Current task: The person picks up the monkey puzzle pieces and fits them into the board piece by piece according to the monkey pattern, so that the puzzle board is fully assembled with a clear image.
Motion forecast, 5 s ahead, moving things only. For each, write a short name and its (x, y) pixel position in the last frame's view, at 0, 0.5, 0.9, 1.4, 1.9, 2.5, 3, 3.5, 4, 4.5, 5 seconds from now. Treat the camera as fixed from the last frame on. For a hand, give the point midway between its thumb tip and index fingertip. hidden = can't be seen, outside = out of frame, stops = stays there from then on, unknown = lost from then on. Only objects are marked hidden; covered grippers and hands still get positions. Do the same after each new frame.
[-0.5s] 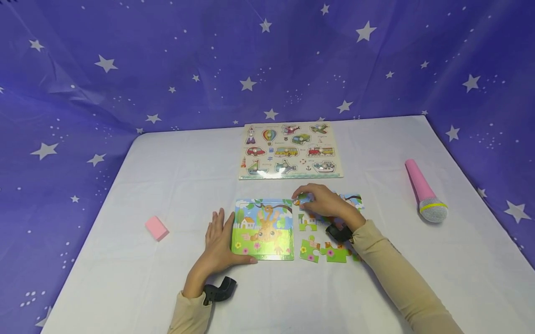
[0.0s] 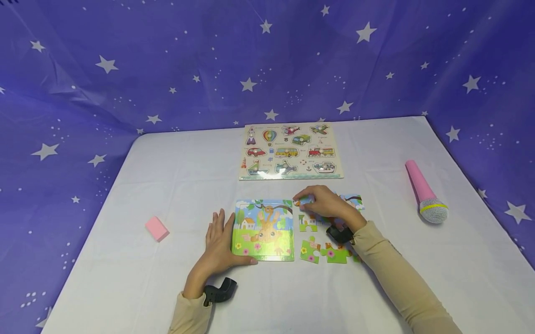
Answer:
corner puzzle piece with cloud and leaves: (305, 200) (299, 199) (279, 197) (262, 203) (248, 208) (244, 207) stops
right hand: (296, 205) (289, 203) (269, 202) (256, 208) (243, 211) (241, 210) (240, 210) (237, 229) (240, 228) (239, 228) (247, 219)

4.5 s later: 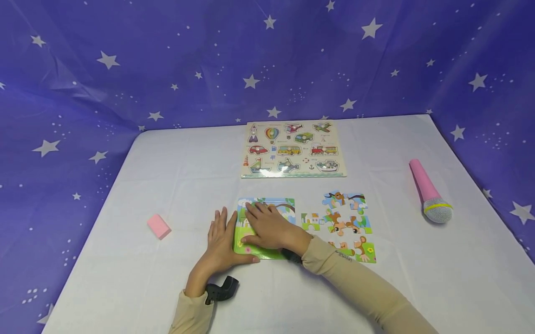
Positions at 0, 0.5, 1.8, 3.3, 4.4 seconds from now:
right hand: (241, 226) (250, 218) (254, 214) (334, 199) (333, 199)

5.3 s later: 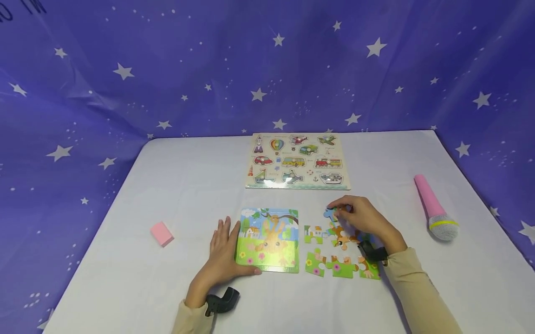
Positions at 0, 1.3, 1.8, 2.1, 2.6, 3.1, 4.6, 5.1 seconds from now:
puzzle piece with monkey tail on branch: (336, 213) (272, 216) (267, 217) (266, 218) (267, 217) (267, 216) (269, 216) (271, 218)
right hand: (332, 211) (273, 214) (264, 216) (263, 218) (263, 220) (259, 221) (247, 241) (290, 214)

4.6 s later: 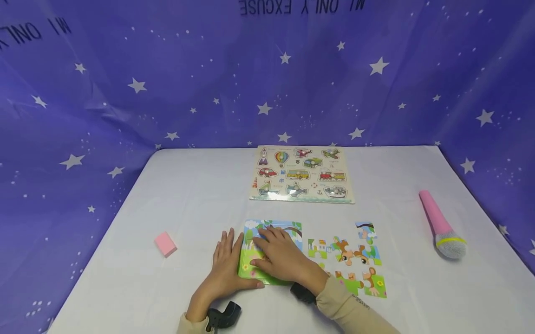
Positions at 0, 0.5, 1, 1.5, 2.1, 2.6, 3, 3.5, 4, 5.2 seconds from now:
corner puzzle piece with dark branch: (365, 229) (365, 229) (365, 229) (365, 229) (366, 227) (366, 226) (367, 226) (369, 229) (368, 229) (295, 228)
right hand: (251, 252) (295, 225) (354, 212) (368, 219) (366, 228) (367, 228) (367, 226) (359, 228) (359, 229) (287, 230)

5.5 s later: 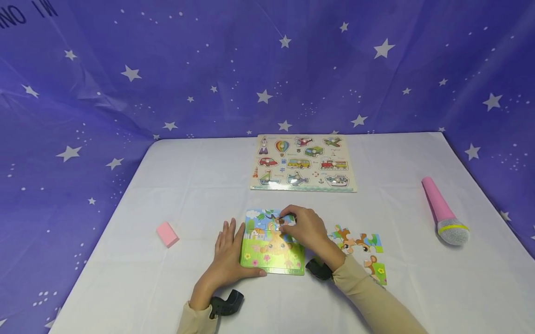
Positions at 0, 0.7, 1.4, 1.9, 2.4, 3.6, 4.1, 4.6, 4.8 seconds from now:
right hand: (278, 224) (284, 220) (284, 220) (284, 239) stops

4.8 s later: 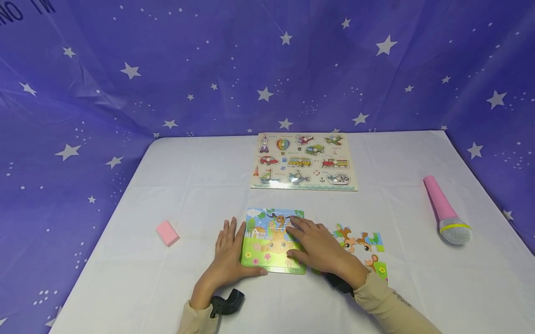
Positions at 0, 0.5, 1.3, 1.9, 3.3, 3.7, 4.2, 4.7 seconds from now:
puzzle piece with little house: hidden (316, 233) (322, 235) (321, 236) (300, 233) (264, 232) (253, 231) (258, 235)
right hand: (285, 242) (306, 232) (323, 239) (323, 237) (296, 232) (261, 230) (251, 229) (257, 235)

